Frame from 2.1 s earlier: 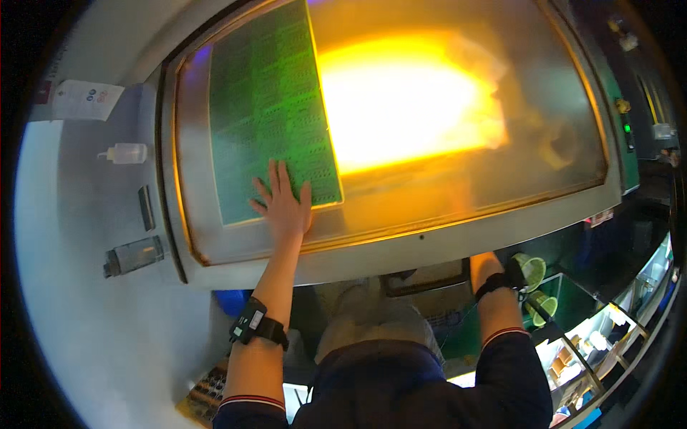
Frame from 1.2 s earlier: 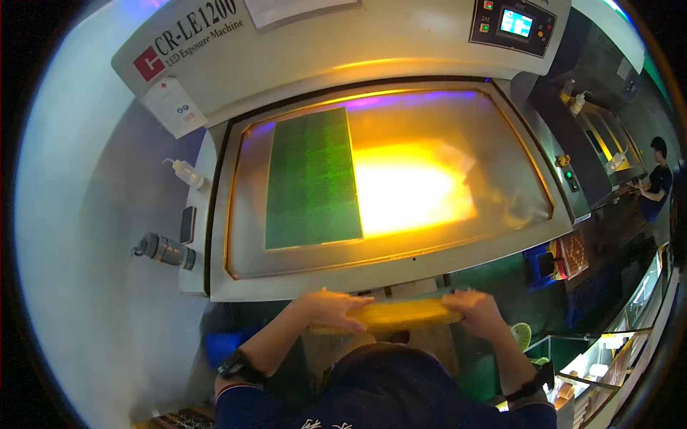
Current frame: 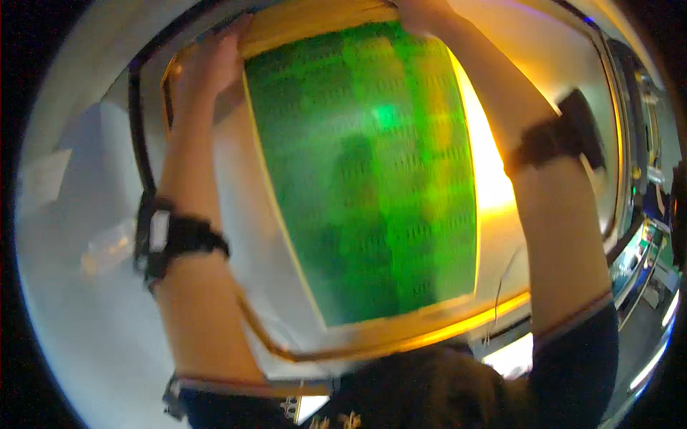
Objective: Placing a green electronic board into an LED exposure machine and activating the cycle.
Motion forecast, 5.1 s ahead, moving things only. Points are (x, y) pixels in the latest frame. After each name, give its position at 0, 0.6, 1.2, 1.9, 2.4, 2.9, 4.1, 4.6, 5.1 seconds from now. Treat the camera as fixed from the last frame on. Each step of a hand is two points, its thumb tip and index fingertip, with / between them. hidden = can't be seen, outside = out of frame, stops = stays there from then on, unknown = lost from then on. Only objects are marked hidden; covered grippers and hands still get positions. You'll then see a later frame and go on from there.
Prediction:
long yellow squeegee: (317, 19) (413, 334) (412, 169) (397, 46) (447, 319) (499, 338) hidden hidden hidden
left hand: (237, 60)/(254, 36) (353, 365)/(370, 335) (344, 211)/(367, 174) (323, 65)/(344, 33) (391, 339)/(406, 311) (458, 371)/(469, 344) (470, 320)/(442, 320) (479, 325)/(452, 320) (409, 354)/(391, 351)
right hand: (393, 19)/outside (467, 339)/(455, 331) (504, 183)/(475, 157) (478, 51)/(450, 28) (499, 311)/(490, 301) (542, 328)/(529, 326) (615, 190)/(626, 184) (609, 182)/(621, 181) (598, 193)/(601, 189)

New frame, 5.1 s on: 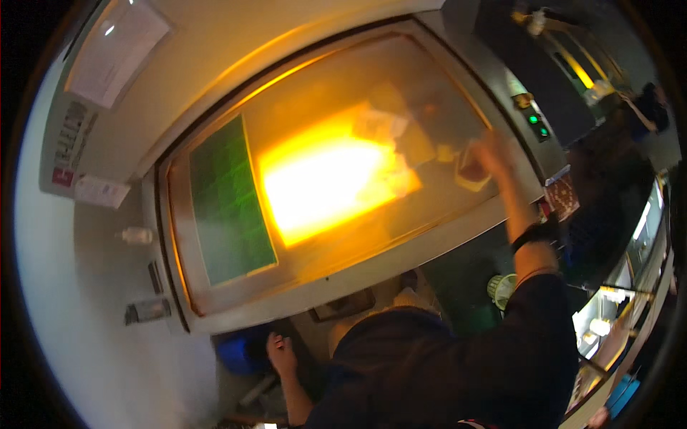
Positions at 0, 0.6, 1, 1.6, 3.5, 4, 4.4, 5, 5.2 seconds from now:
green circuit board with fine grid pattern: hidden hidden hidden hidden (267, 178) (267, 178) (267, 178) (294, 197) (287, 192)
translucent exposure frame lid with black handle: hidden hidden hidden hidden (298, 192) (197, 228) (179, 212) (202, 164) (207, 151)
left hand: (289, 339)/(274, 332) (225, 259)/(211, 252) (229, 261)/(212, 254) (242, 265)/(230, 253) (249, 317)/(253, 298) (147, 320)/(150, 279) (119, 315)/(123, 273) (120, 291)/(121, 246) (123, 282)/(124, 241)
right hand: (481, 151)/(491, 145) (341, 294)/(340, 272) (358, 295)/(360, 275) (339, 252)/(337, 234) (317, 295)/(336, 296) (261, 284)/(260, 267) (303, 213)/(318, 199) (313, 239)/(331, 237) (313, 235)/(323, 237)

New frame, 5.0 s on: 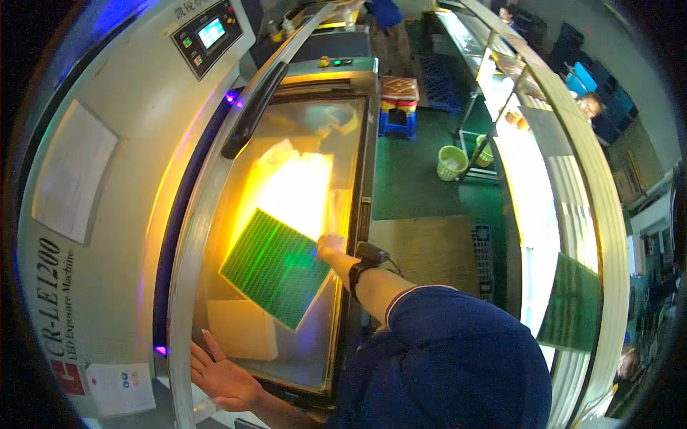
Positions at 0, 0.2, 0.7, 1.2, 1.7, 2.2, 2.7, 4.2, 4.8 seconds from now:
green circuit board with fine grid pattern: (277, 268) (269, 272) (268, 278) (310, 272) (532, 320) (535, 320) hidden hidden hidden
green circuit board with striped pattern: hidden hidden hidden (651, 324) (651, 324) (627, 315) (612, 293) (269, 293) (250, 286)
translucent exposure frame lid with black handle: (204, 198) (200, 194) (194, 171) (194, 171) (194, 171) (194, 171) (194, 171) (211, 229) (276, 241)
left hand: (210, 405)/(172, 352) (207, 399)/(173, 356) (319, 344)/(290, 332) (332, 351)/(309, 338) (435, 302)/(433, 284) (570, 274)/(569, 274) (529, 244)/(525, 234) (335, 297)/(312, 296) (304, 290)/(284, 294)
right hand: (318, 256)/(326, 242) (315, 255)/(322, 250) (315, 273)/(322, 265) (362, 290)/(370, 292) (525, 348)/(512, 349) (553, 338)/(536, 339) (519, 336)/(508, 327) (278, 142)/(263, 119) (397, 237)/(395, 228)

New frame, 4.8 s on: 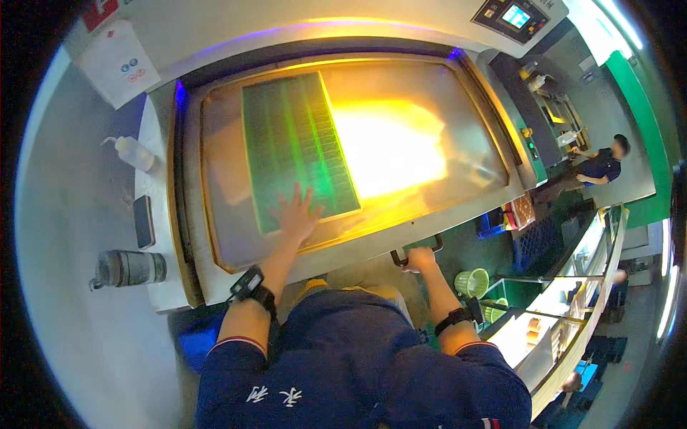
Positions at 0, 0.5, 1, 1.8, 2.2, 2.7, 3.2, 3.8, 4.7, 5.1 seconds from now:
long yellow squeegee: hidden hidden hidden (419, 278) (483, 293) (349, 241) (292, 174) (281, 101) (306, 117) (303, 95)
left hand: (323, 208)/(308, 189) (306, 223)/(294, 201) (296, 229)/(280, 201) (315, 243)/(303, 206) (285, 256)/(276, 224) (312, 272)/(309, 231) (251, 182)/(261, 166) (241, 110)/(250, 99) (267, 122)/(280, 106) (266, 100)/(276, 86)
right hand: (404, 272)/(411, 267) (413, 275)/(407, 269) (410, 240)/(407, 235) (412, 303)/(412, 303) (465, 309)/(464, 303) (407, 230)/(389, 221) (341, 165)/(325, 153) (320, 103)/(306, 93) (348, 108)/(334, 97) (345, 94)/(329, 85)

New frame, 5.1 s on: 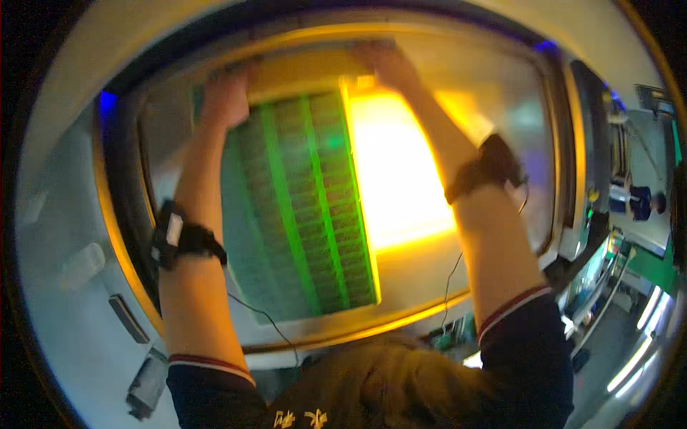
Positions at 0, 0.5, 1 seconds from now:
long yellow squeegee: (304, 69) (367, 319) (430, 329)
left hand: (235, 90)/(252, 61) (311, 346)/(319, 318) (394, 349)/(398, 332)
right hand: (376, 80)/(349, 60) (410, 321)/(400, 302) (466, 322)/(459, 315)

